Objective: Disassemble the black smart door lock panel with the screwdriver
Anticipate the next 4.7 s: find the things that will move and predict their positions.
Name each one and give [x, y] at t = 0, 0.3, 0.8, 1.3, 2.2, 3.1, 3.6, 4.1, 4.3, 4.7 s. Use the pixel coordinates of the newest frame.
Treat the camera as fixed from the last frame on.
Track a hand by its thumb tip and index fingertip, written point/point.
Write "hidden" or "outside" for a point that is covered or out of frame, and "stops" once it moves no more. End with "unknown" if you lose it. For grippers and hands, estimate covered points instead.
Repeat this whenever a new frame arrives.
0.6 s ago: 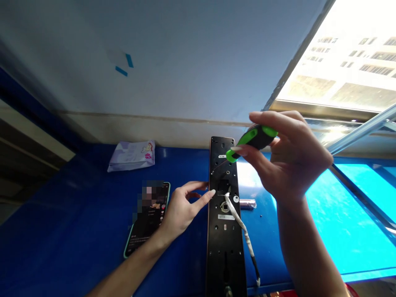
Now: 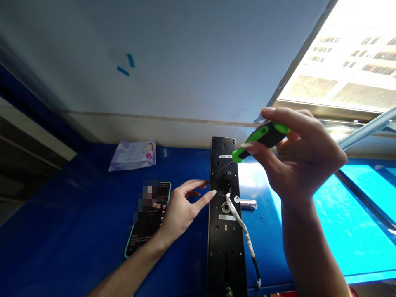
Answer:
green and black screwdriver: [252, 144] [253, 148] [255, 144] [271, 142] [311, 161] [333, 180] [321, 196] [325, 189] [348, 179] [320, 167]
small black screw: [262, 216] [262, 216] [262, 216] [262, 216] [262, 216] [262, 216] [341, 221] [367, 229] hidden [302, 214]
left hand: [215, 192]/[212, 183] [210, 190]/[209, 180] [210, 193]/[210, 192] [212, 191]/[213, 192] [255, 192]/[253, 196] [261, 202]/[258, 200] [261, 194]/[263, 198] [261, 204]/[270, 199] [257, 216]/[263, 202] [248, 206]/[248, 205]
right hand: [240, 147]/[265, 113] [254, 135]/[272, 106] [256, 129]/[277, 105] [276, 126]/[293, 102] [322, 148]/[328, 139] [319, 177]/[338, 161] [312, 192]/[324, 178] [325, 181]/[342, 166] [367, 162]/[392, 144] [337, 149]/[360, 129]

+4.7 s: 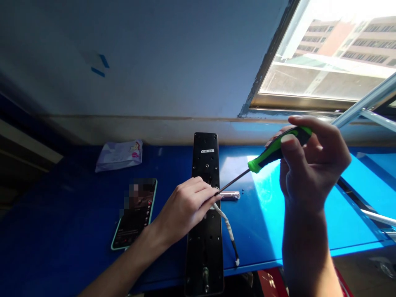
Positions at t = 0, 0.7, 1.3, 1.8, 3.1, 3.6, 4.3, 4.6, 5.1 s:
green and black screwdriver: [268, 156] [241, 133] [204, 124] [193, 136] [205, 135] [200, 137] [208, 135] [212, 135] [212, 137]
small black screw: [215, 195] [201, 175] hidden hidden hidden hidden hidden hidden hidden
left hand: [221, 196]/[223, 196] [201, 175]/[204, 177] [193, 175]/[192, 159] [195, 178]/[195, 161] [196, 180]/[195, 164] [196, 180]/[196, 164] [194, 169]/[196, 168] stops
right hand: [280, 139]/[294, 120] [244, 126]/[260, 92] [206, 141]/[208, 93] [196, 150]/[187, 107] [199, 140]/[205, 108] [195, 143]/[195, 111] [202, 142]/[207, 106] [204, 141]/[208, 104] [206, 141]/[211, 101]

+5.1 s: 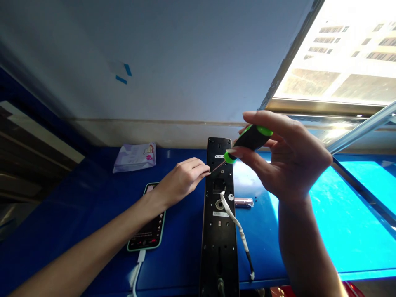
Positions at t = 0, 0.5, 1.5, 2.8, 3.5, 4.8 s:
green and black screwdriver: [242, 145] [240, 146] [240, 144] [222, 158] [232, 164] [233, 164]
left hand: [208, 173]/[212, 173] [208, 173]/[211, 174] [207, 170]/[209, 171] [204, 184]/[209, 174] [205, 185]/[211, 172] [207, 186]/[211, 173]
right hand: [231, 149]/[247, 110] [229, 150]/[244, 115] [227, 152]/[241, 115] [223, 166]/[211, 145] [226, 164]/[215, 154] [229, 166]/[220, 158]

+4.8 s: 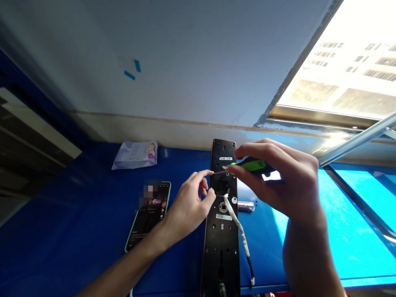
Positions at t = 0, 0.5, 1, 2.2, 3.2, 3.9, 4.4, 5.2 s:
green and black screwdriver: [246, 167] [247, 162] [262, 163] [275, 206] [247, 222] [251, 218] [252, 211] [245, 219]
left hand: [211, 188]/[215, 175] [211, 186]/[214, 175] [210, 185]/[215, 177] [218, 215]/[218, 218] [219, 220]/[221, 202] [220, 217]/[217, 183] [220, 217]/[220, 192] [219, 216]/[220, 191]
right hand: [240, 168]/[233, 159] [241, 166]/[234, 154] [255, 169]/[252, 152] [267, 213]/[264, 191] [238, 230]/[232, 211] [250, 220]/[256, 194] [269, 207]/[268, 185] [245, 216]/[255, 201]

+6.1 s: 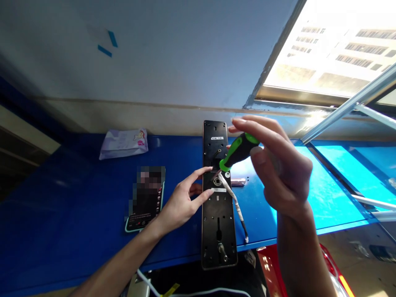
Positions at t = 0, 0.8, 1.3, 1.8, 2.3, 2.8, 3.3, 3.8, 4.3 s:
green and black screwdriver: [234, 154] [231, 154] [232, 166] [308, 144] [283, 156] [310, 148] [345, 132] [341, 130] [327, 133]
left hand: [213, 190]/[212, 169] [214, 190]/[213, 169] [214, 190]/[213, 168] [230, 176]/[234, 163] [244, 176]/[244, 178] [250, 173]/[248, 172] [256, 164]/[253, 168] [250, 165]/[253, 168] [252, 166]/[252, 160]
right hand: [247, 153]/[236, 123] [244, 155]/[231, 121] [234, 173]/[229, 147] [288, 150]/[336, 121] [276, 157]/[286, 143] [299, 152]/[323, 132] [327, 137]/[384, 109] [320, 135]/[386, 102] [316, 130]/[358, 111]

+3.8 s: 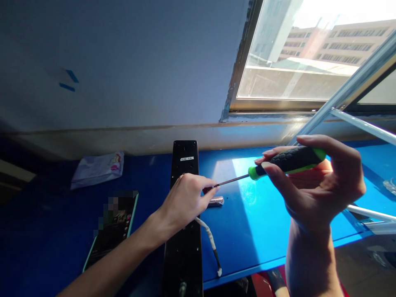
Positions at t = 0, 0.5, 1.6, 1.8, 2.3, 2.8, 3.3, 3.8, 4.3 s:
green and black screwdriver: [274, 165] [271, 163] [256, 162] [249, 155] [231, 149] [209, 153] [203, 151] [186, 148] [186, 155]
left hand: [218, 189]/[222, 192] [218, 192]/[220, 183] [207, 196]/[212, 194] [206, 192]/[209, 191] [198, 187]/[196, 175] [194, 184]/[194, 171] [189, 184]/[184, 160] [180, 194]/[181, 171] [181, 196]/[181, 173]
right hand: [261, 168]/[304, 139] [262, 159]/[296, 140] [248, 158]/[277, 139] [239, 161]/[266, 125] [223, 161]/[248, 115] [209, 166]/[218, 129] [194, 154]/[195, 131] [194, 149]/[177, 124] [202, 155]/[185, 129]

